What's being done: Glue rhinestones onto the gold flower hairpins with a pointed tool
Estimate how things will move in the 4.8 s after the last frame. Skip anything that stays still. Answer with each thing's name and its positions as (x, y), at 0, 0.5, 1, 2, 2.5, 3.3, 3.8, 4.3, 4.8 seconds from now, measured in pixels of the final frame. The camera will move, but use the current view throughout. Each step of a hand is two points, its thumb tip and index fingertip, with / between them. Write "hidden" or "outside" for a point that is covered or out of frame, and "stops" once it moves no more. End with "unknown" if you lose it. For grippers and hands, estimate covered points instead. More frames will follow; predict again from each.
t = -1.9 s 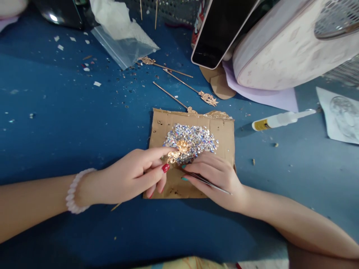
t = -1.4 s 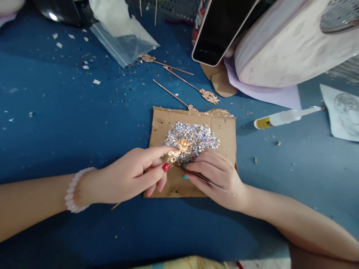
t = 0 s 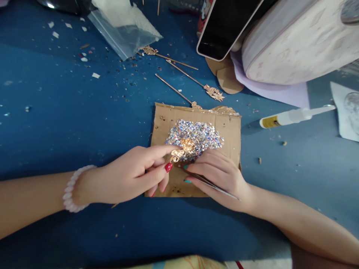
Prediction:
gold flower hairpin: (174, 157) (175, 157) (175, 157) (175, 158) (175, 157) (175, 157) (174, 155) (172, 157) (171, 167)
pointed metal tweezers: (210, 184) (210, 185) (213, 189) (211, 187) (210, 186) (209, 184) (216, 183) (236, 177) (234, 173)
left hand: (169, 166)/(185, 153) (170, 168)/(184, 152) (170, 167)/(186, 154) (170, 168)/(186, 154) (170, 166)/(185, 152) (170, 167)/(186, 153) (170, 165)/(184, 155) (166, 167)/(181, 150) (169, 176)/(180, 158)
right hand: (188, 177)/(186, 172) (187, 180)/(188, 177) (189, 180)/(188, 179) (186, 183)/(187, 177) (186, 180)/(186, 174) (188, 178)/(187, 177) (192, 176)/(191, 176) (207, 173)/(206, 173) (207, 169)/(207, 169)

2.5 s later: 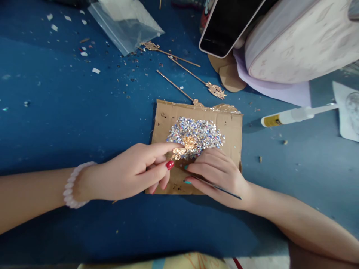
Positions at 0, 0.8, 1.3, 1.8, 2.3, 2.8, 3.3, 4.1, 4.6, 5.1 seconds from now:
gold flower hairpin: (176, 155) (176, 154) (175, 152) (173, 154) (172, 164) (164, 173) (162, 175) (162, 180) stops
pointed metal tweezers: (211, 184) (210, 182) (217, 181) (238, 175) (236, 171) (238, 177) (231, 186) (229, 192) stops
left hand: (171, 163)/(186, 150) (171, 164)/(187, 150) (171, 163)/(185, 153) (168, 164)/(182, 148) (170, 173)/(180, 156) (154, 180)/(176, 167) (150, 176)/(174, 175) (149, 188)/(177, 186) (152, 188)/(176, 187) (151, 187)/(174, 186)
right hand: (186, 177)/(187, 172) (189, 175)/(188, 174) (193, 173)/(192, 174) (208, 170)/(208, 170) (209, 166)/(209, 166) (206, 173)/(207, 172) (202, 182)/(200, 179) (198, 190)/(197, 185) (196, 191)/(195, 185) (194, 191)/(194, 186)

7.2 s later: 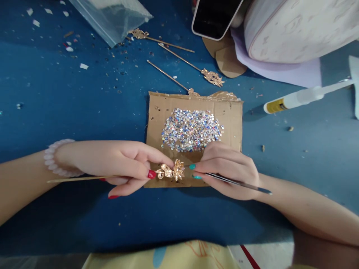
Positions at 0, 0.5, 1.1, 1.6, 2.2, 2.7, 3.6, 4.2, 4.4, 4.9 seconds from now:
pointed metal tweezers: (229, 181) (231, 179) (231, 172) (226, 166) (221, 162) (221, 149) (222, 142) (220, 147) stops
left hand: (146, 179)/(174, 171) (147, 175)/(174, 165) (146, 175)/(174, 167) (149, 183)/(176, 171) (146, 187)/(176, 176) (147, 185)/(176, 176) (150, 181)/(176, 172) (151, 182)/(178, 172) (150, 181)/(179, 172) (150, 184)/(176, 173)
right hand: (197, 173)/(193, 173) (200, 171)/(195, 172) (197, 165)/(195, 167) (195, 159)/(195, 160) (193, 158)/(195, 159) (195, 145)/(198, 148) (198, 138)/(205, 142) (195, 142)/(202, 146) stops

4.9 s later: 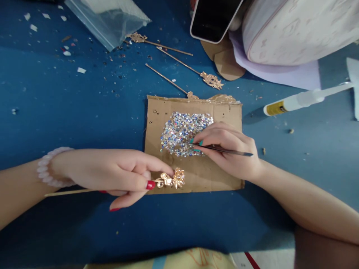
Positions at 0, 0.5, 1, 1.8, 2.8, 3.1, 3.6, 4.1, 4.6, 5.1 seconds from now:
gold flower hairpin: (160, 182) (161, 183) (161, 183) (167, 161) (163, 140) (163, 142) (163, 141) (163, 138) stops
pointed metal tweezers: (222, 150) (221, 149) (222, 148) (232, 137) (213, 177) (211, 182) (211, 183) (215, 182) (217, 182) (218, 194)
left hand: (149, 190)/(176, 177) (144, 186)/(174, 180) (145, 188)/(176, 183) (164, 166)/(184, 156) (168, 167)/(170, 158) (169, 170)/(169, 158) (168, 170)/(174, 152) (169, 163)/(178, 143) (164, 161)/(179, 140) (165, 168)/(177, 146)
right hand: (195, 146)/(202, 150) (193, 145)/(198, 149) (196, 145)/(198, 148) (202, 145)/(204, 142) (191, 182)/(184, 177) (188, 183)/(180, 178) (188, 185)/(179, 178) (190, 184)/(183, 176) (193, 184)/(185, 178) (198, 193)/(186, 189)

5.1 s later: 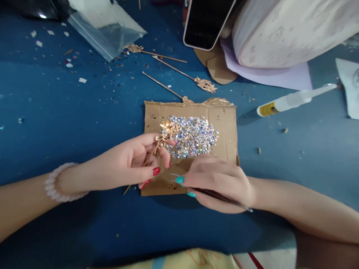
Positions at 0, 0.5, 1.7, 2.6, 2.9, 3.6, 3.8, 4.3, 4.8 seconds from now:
gold flower hairpin: (160, 141) (160, 148) stops
pointed metal tweezers: (211, 193) (242, 136) (220, 127) (219, 128) (220, 129) stops
left hand: (162, 170)/(173, 149) (162, 172)/(174, 155) (156, 162)/(175, 142) (156, 162)/(176, 143) (157, 160)/(176, 145) stops
right hand: (194, 192)/(181, 189) (214, 137)/(213, 132) (202, 128)/(204, 129) (202, 130)/(203, 131) stops

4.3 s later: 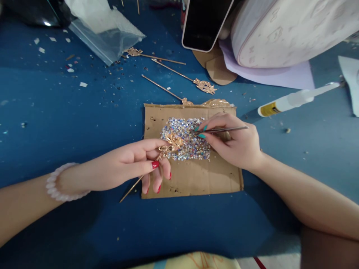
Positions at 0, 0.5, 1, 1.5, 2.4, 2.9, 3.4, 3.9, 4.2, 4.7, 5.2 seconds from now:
gold flower hairpin: (163, 152) (162, 152) (164, 152) (169, 159) stops
pointed metal tweezers: (220, 130) (222, 131) (206, 178) (202, 182) (201, 182) (200, 184) (200, 180) (199, 181) stops
left hand: (159, 162)/(175, 151) (158, 164)/(175, 149) (164, 166)/(179, 136) (167, 172)/(185, 144) (166, 172)/(181, 147) (169, 170)/(184, 144) stops
right hand: (203, 132)/(203, 133) (202, 132)/(203, 134) (188, 174)/(188, 172) (182, 176)/(182, 174) (183, 176)/(181, 177) (184, 177)/(182, 179) (182, 174)/(181, 174) (183, 175)/(181, 177) (182, 175)/(181, 178) (183, 178)/(182, 179) (181, 175)/(181, 177)

